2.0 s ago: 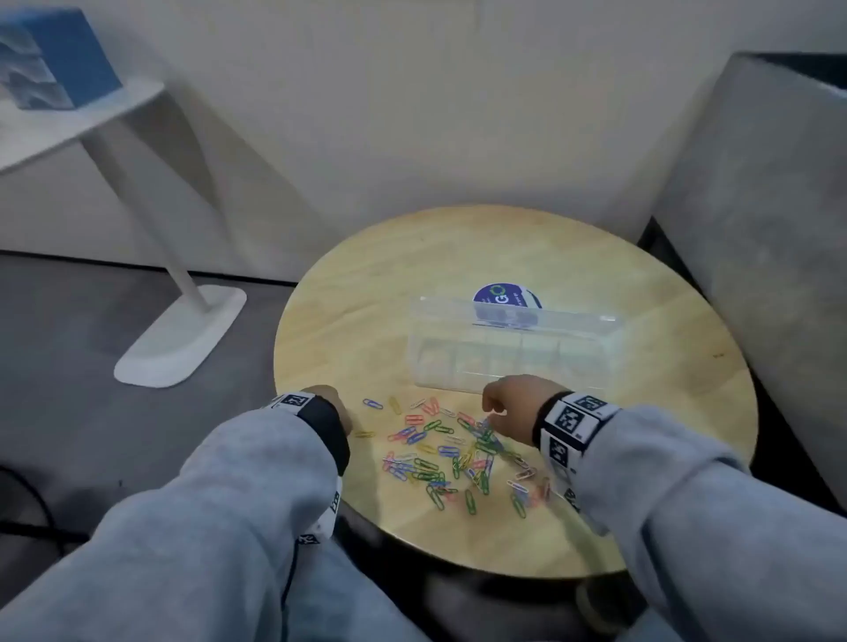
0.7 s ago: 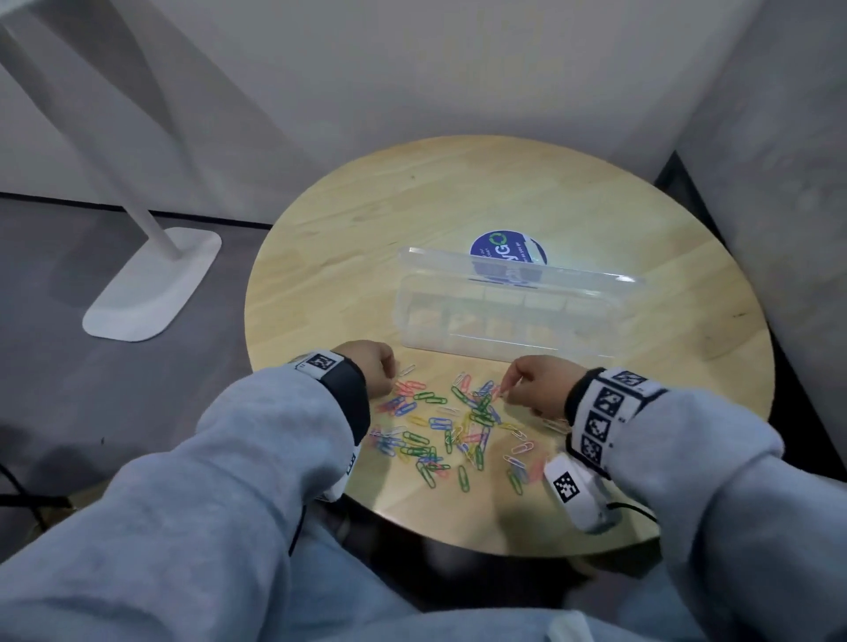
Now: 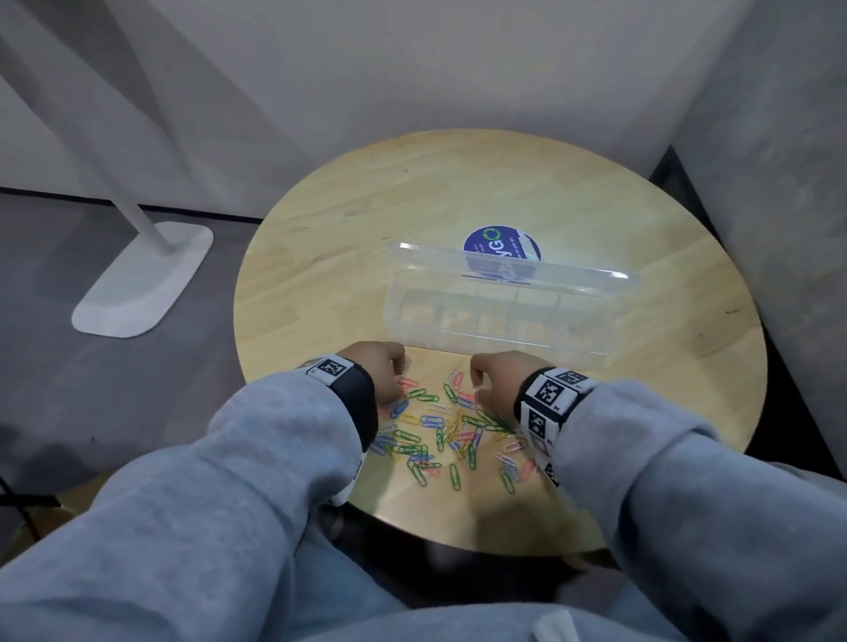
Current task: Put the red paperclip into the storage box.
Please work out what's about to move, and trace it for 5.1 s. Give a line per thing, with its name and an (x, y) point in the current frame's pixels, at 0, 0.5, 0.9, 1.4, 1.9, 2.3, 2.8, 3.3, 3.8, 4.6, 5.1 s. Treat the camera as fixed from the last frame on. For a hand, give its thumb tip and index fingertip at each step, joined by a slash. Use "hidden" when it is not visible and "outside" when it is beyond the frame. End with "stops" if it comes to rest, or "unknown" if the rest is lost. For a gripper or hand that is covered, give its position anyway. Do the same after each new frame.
left hand: (397, 390)/(398, 375) (400, 391)/(401, 381) (402, 392)/(399, 394) (364, 340)/(366, 342) (409, 355)/(396, 368) (416, 380)/(412, 374) (412, 386)/(410, 381) (409, 388)/(399, 396) (384, 339)/(413, 331) (376, 409)/(382, 399) (393, 412)/(388, 407)
right hand: (481, 391)/(478, 387) (472, 391)/(477, 382) (471, 394)/(475, 389) (465, 397)/(475, 398) (479, 412)/(486, 414) (508, 377)/(515, 388) (486, 393)/(478, 396) (494, 421)/(491, 421) (503, 367)/(485, 368) (482, 422)/(472, 422) (486, 418)/(479, 422)

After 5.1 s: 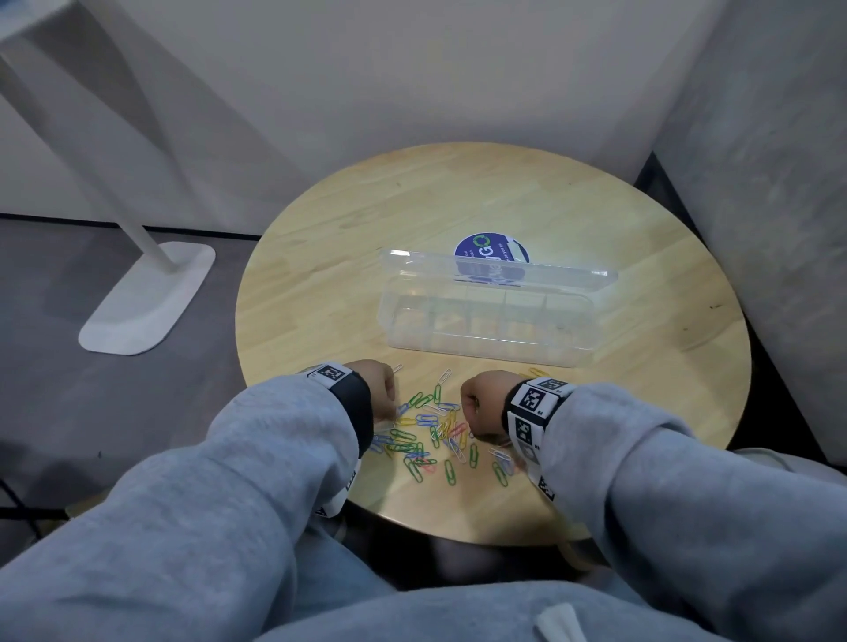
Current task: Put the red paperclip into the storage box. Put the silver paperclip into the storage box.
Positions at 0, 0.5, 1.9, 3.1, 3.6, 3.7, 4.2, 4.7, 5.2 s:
bunch of red paperclips: hidden hidden hidden hidden (472, 373) (470, 367) (421, 307) (407, 318) (407, 318)
left hand: (389, 412)/(384, 407) (391, 418)/(386, 408) (373, 416)/(369, 407) (385, 423)/(372, 420) (386, 416)/(374, 415) (383, 414)/(380, 411) (372, 353)/(387, 360) (397, 298)/(409, 285) (384, 305)/(392, 306)
right hand: (478, 414)/(472, 419) (475, 416)/(468, 421) (413, 395)/(408, 396) (474, 378)/(454, 374) (458, 360)/(452, 366) (455, 357)/(446, 360) (428, 312)/(416, 301) (474, 326)/(450, 318) (464, 389)/(434, 371)

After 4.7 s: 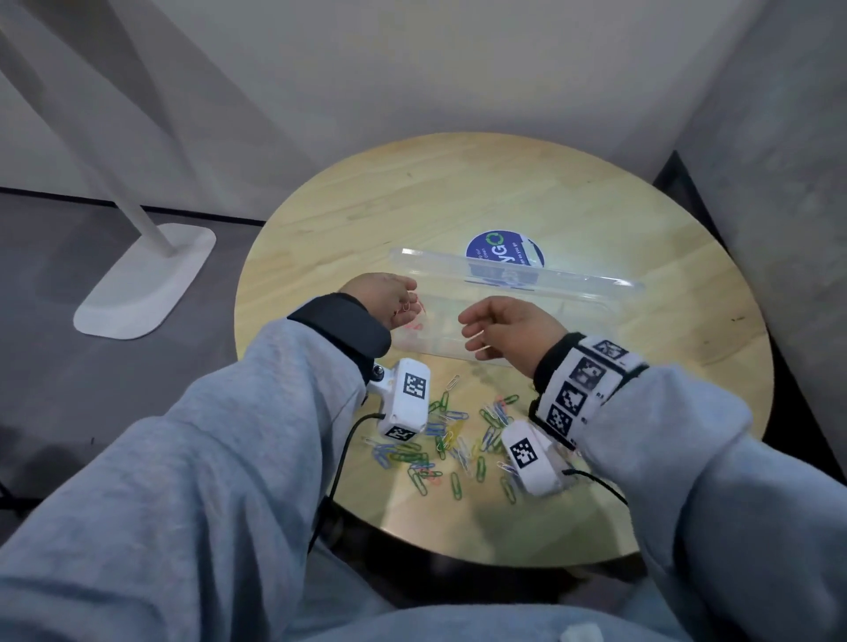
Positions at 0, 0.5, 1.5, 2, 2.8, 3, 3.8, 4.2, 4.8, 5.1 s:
left hand: (406, 299)/(420, 286) (392, 307)/(401, 309) (404, 381)/(397, 381) (387, 354)/(386, 354) (383, 402)/(389, 396) (372, 426)/(381, 421) (395, 421)/(389, 418) (393, 383)/(402, 378) (394, 425)/(408, 420) (397, 425)/(398, 425)
right hand: (487, 334)/(463, 325) (473, 399)/(442, 377) (482, 404)/(482, 406) (487, 393)/(471, 401) (446, 425)/(454, 424) (459, 412)/(462, 412) (465, 445)/(480, 436) (466, 456)/(479, 450) (481, 408)/(496, 408) (498, 392)/(492, 396)

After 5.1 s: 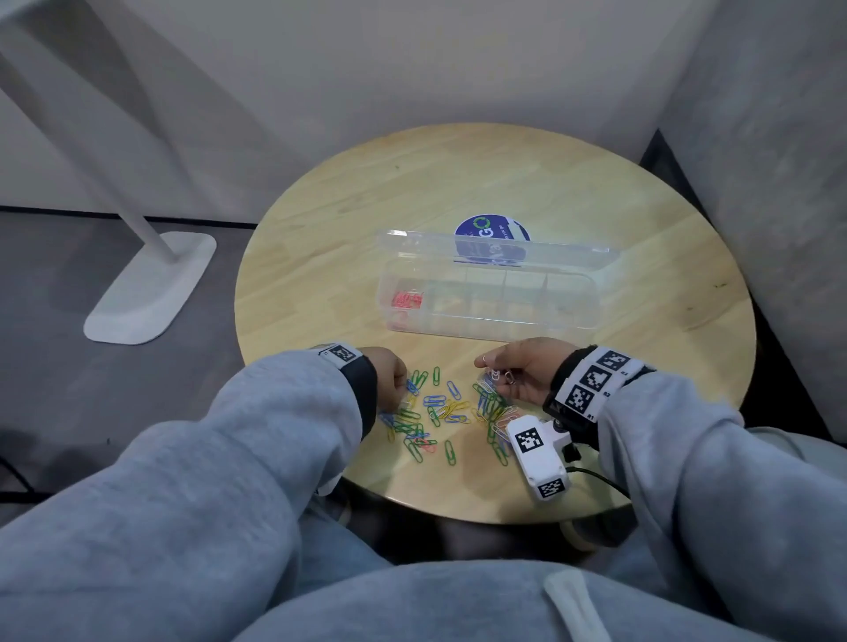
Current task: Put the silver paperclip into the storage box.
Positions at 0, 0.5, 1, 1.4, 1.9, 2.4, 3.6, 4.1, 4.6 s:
bunch of silver paperclips: (500, 377) (517, 376) (539, 392) (533, 389) (526, 386) (541, 377) (441, 303) stops
bunch of silver paperclips: (392, 371) (396, 375) hidden hidden hidden (419, 355) hidden hidden hidden
left hand: (393, 400)/(393, 398) (404, 363)/(416, 367) (442, 381)/(434, 378) (445, 413)/(440, 401) (444, 396)/(439, 394) (432, 344)/(433, 343) (423, 269)/(440, 254) (389, 361)/(393, 356) (405, 386)/(415, 385)
right hand: (487, 362)/(480, 366) (502, 362)/(500, 366) (501, 376)/(518, 380) (513, 424)/(518, 408) (518, 402)/(514, 406) (526, 373)/(534, 369) (482, 291)/(461, 277) (477, 376)/(477, 380) (455, 386)/(465, 390)

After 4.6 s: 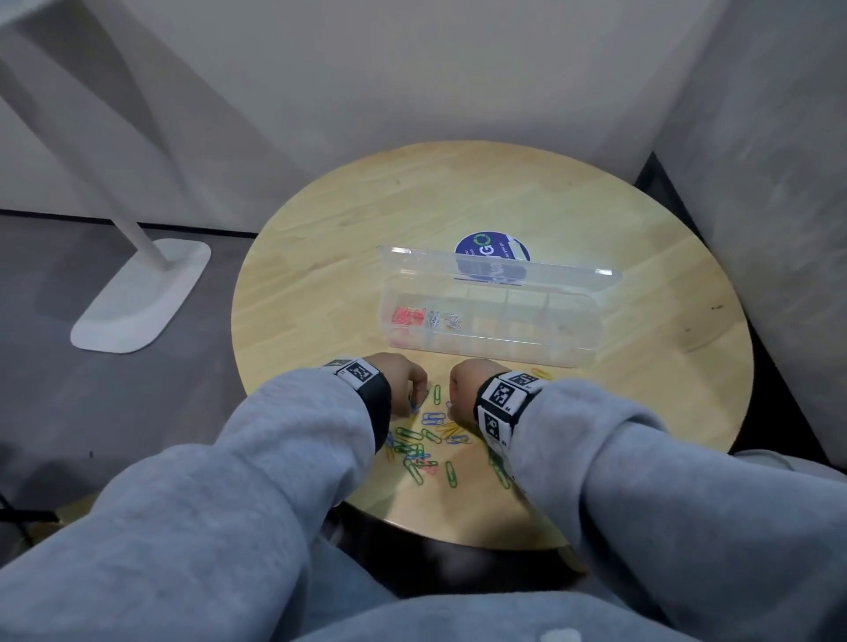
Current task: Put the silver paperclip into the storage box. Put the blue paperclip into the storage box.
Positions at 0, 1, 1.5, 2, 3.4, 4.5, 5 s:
bunch of blue paperclips: hidden hidden hidden (461, 387) hidden (504, 395) (509, 388)
bunch of blue paperclips: hidden hidden hidden (384, 361) hidden hidden (401, 426)
left hand: (405, 405)/(416, 404) (333, 357)/(335, 352) (342, 384)/(339, 381) (378, 376)/(378, 359) (386, 412)/(383, 406) (384, 441)/(393, 421) (398, 427)/(397, 423)
right hand: (456, 405)/(466, 409) (437, 407)/(430, 404) (442, 415)/(453, 420) (465, 398)/(471, 389) (459, 435)/(446, 423) (486, 381)/(494, 382) (509, 361)/(492, 375)

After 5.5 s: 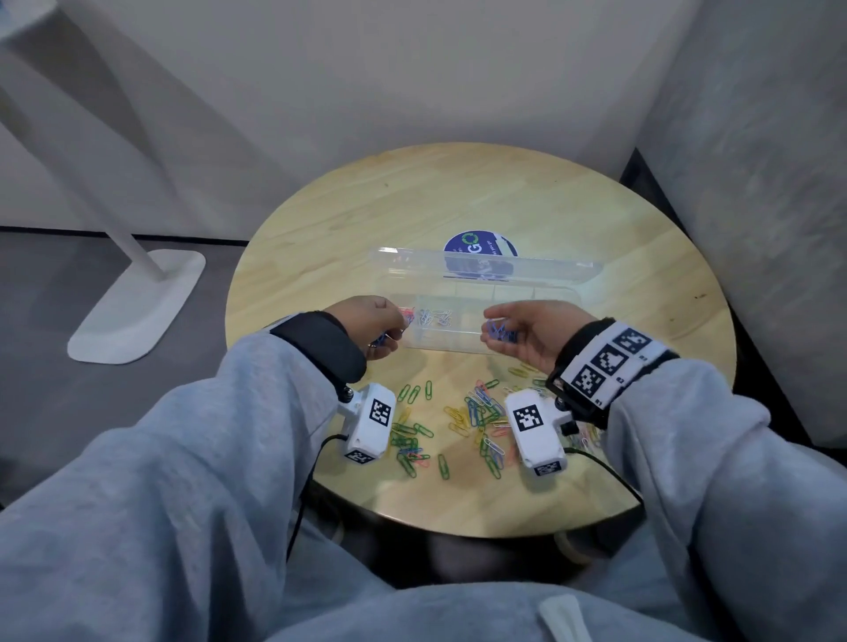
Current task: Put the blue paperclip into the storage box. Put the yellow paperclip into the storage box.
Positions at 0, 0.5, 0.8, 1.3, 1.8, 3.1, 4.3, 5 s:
bunch of blue paperclips: (499, 331) (470, 320) stops
bunch of blue paperclips: (381, 340) (459, 288) (474, 300) hidden hidden hidden hidden hidden
left hand: (404, 324)/(402, 324) (458, 293)/(456, 294) (482, 284)/(483, 279) (414, 360)/(404, 359) (420, 400)/(402, 392) (452, 428)/(460, 406) (457, 423)/(467, 424) (468, 358)/(480, 355)
right hand: (503, 325)/(485, 318) (516, 311)/(502, 291) (535, 337)/(518, 324) (506, 380)/(487, 375) (499, 386)/(493, 384) (493, 423)/(483, 435) (573, 374)/(570, 375) (550, 382)/(543, 366)

